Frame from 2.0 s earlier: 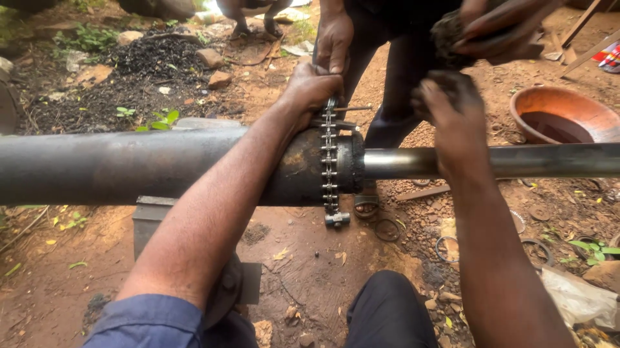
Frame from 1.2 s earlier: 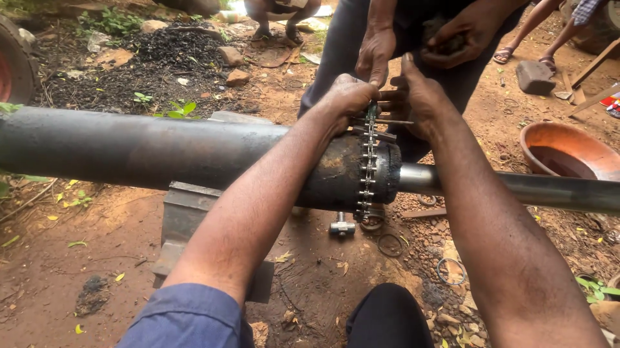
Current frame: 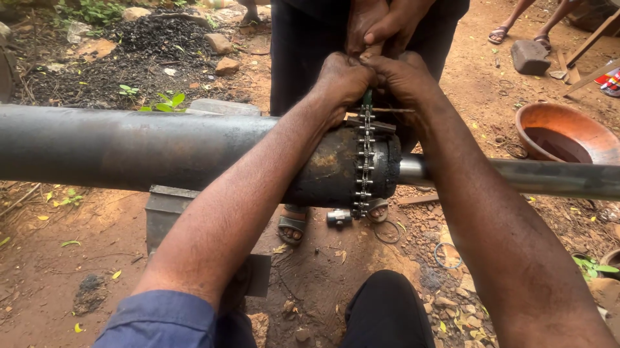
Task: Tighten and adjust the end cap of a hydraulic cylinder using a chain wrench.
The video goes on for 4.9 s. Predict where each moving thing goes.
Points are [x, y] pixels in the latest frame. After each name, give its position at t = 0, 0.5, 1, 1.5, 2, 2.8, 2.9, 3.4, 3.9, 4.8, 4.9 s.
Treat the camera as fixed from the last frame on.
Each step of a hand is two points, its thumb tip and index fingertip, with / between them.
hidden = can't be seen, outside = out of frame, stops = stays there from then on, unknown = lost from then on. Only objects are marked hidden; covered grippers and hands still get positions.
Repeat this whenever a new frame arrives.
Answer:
chain wrench with green handle: [366, 128] [358, 134] [366, 139] [370, 132] [376, 143] [371, 187] [376, 167] [381, 181] [379, 200] [362, 149] [356, 143]
black cylinder end cap: [388, 165] [388, 167] [406, 171] [386, 163] [364, 175] [394, 165] [396, 164] [397, 158] [404, 163] [384, 166] [377, 166]
left hand: [381, 81]/[375, 80] [383, 65]/[366, 51] [394, 65]/[383, 63] [386, 63]/[387, 64] [382, 78]/[387, 72] [386, 115]/[380, 114] [398, 100]/[373, 115] [406, 99]/[376, 112] [412, 91]/[390, 95] [393, 91]/[371, 94] [390, 90]/[368, 91]
right hand: [364, 57]/[372, 75] [387, 58]/[381, 53] [442, 86]/[435, 80] outside outside/[417, 19] [419, 153]/[382, 155] [396, 272]/[353, 272] [361, 287]/[357, 255] [356, 260]/[362, 236] [338, 171]/[341, 174] [340, 152]/[343, 154]

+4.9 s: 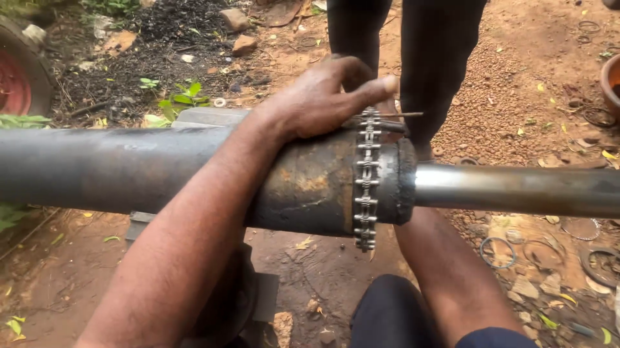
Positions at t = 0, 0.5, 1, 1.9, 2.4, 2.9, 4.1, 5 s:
chain wrench with green handle: [368, 155] [348, 141] [324, 140] [370, 133] [346, 123] [371, 124] [381, 123] [365, 105]
black cylinder end cap: [398, 181] [371, 188] [339, 174] [436, 177] stops
left hand: [395, 95]/[373, 91] [375, 87]/[350, 90] [378, 77]/[362, 92] [386, 74]/[361, 71] [366, 68]/[352, 70] [382, 67]/[374, 66] [398, 69]/[384, 73] [394, 50]/[377, 58]
right hand: [354, 160]/[359, 161] [357, 56]/[369, 48] [392, 117]/[404, 107] outside [545, 214]/[573, 183] outside [490, 283]/[510, 251] outside

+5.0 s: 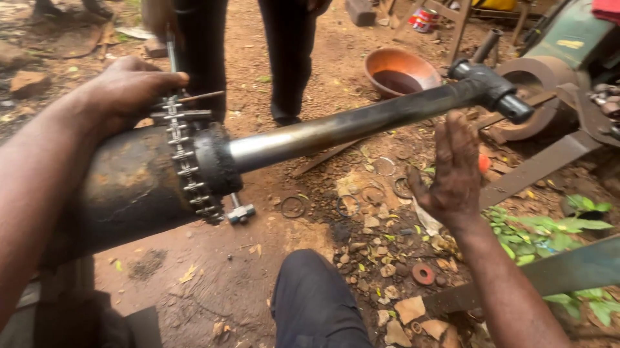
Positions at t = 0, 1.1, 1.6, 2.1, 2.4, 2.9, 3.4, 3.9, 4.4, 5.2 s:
chain wrench with green handle: [178, 130] [199, 138] [208, 129] [200, 128] [195, 122] [194, 118] [230, 123] [228, 122] [230, 123] [218, 126]
left hand: [185, 80]/[176, 89] [188, 88]/[182, 96] [204, 88]/[198, 90] [200, 77]/[186, 81] [194, 71]/[185, 81] [195, 69]/[183, 79] [209, 79]/[199, 77] [207, 78]/[201, 77] [209, 81]/[203, 81] [202, 78]/[197, 82]
right hand: [409, 170]/[437, 131] [381, 221]/[383, 198] [356, 243]/[355, 224] [327, 261]/[324, 243] [346, 243]/[341, 229] [345, 254]/[344, 243] [326, 270]/[325, 258] [305, 281]/[302, 271] [295, 292]/[292, 281] [292, 292]/[291, 281]

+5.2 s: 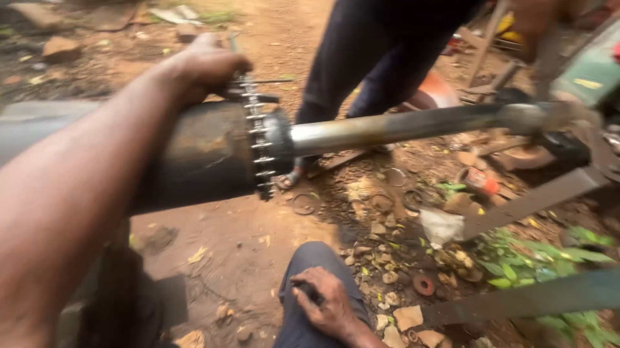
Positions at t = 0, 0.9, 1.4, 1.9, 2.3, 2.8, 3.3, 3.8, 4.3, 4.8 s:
chain wrench with green handle: [255, 116] [254, 105] [257, 101] [267, 113] [267, 109] [267, 106] [269, 104] [271, 103] [254, 109] [276, 106]
left hand: [250, 67]/[245, 70] [253, 57]/[246, 63] [257, 53]/[243, 53] [252, 63]/[242, 60] [250, 65]/[246, 65] [249, 66]/[245, 66] [249, 66]/[246, 66] [251, 64]/[246, 64] [235, 62]/[229, 62] [252, 61]/[249, 60]
right hand: [298, 291]/[297, 280] [296, 283]/[296, 273] [297, 281]/[297, 271] [294, 287]/[294, 276] [296, 285]/[296, 274] [299, 286]/[299, 275] [300, 286]/[300, 275] [298, 287]/[298, 275] [291, 288]/[289, 276] [272, 301]/[270, 288]

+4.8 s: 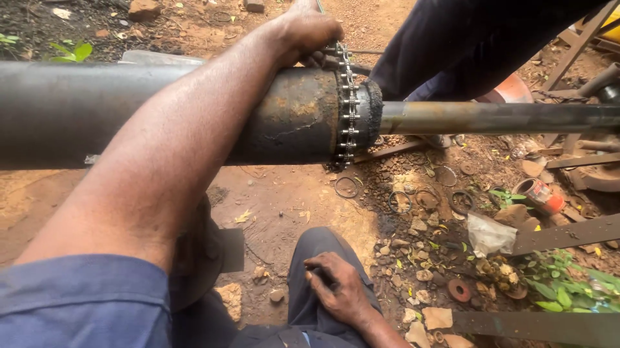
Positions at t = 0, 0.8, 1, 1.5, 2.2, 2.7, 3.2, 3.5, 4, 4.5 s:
chain wrench with green handle: [347, 87] [359, 82] [361, 79] [365, 77] [361, 75] [362, 78] [363, 78] [363, 75] [351, 84] [353, 83]
left hand: [334, 37]/[330, 36] [358, 26]/[351, 29] [361, 21]/[352, 24] [350, 28]/[342, 29] [341, 33]/[340, 35] [341, 35]/[339, 35] [342, 36]/[342, 36] [344, 34]/[342, 35] [342, 31]/[338, 34] [343, 28]/[335, 28]

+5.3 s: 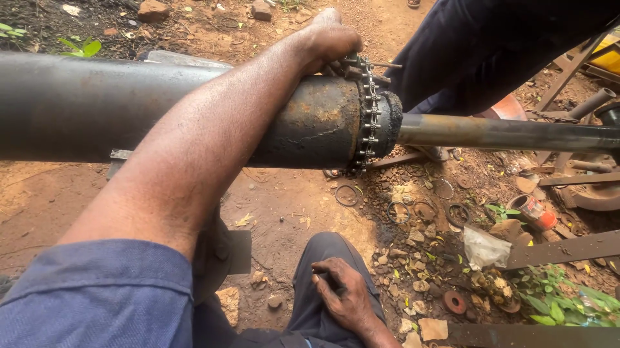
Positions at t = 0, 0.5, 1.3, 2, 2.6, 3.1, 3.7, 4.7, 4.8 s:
chain wrench with green handle: [370, 93] [373, 91] [377, 96] [377, 97] [380, 98] [359, 99] [350, 73] [337, 59] [335, 69]
left hand: [353, 49]/[347, 44] [351, 48]/[350, 50] [357, 57]/[356, 55] [362, 57]/[358, 59] [363, 53]/[352, 49] [350, 54]/[340, 51] [345, 31]/[327, 46] [342, 9]/[325, 10] [302, 16]/[287, 25]
right hand: [315, 278]/[316, 267] [339, 253]/[344, 231] [362, 207]/[361, 191] [296, 141]/[297, 118] [281, 144]/[285, 118] [277, 135]/[277, 109] [262, 94]/[254, 62] outside outside

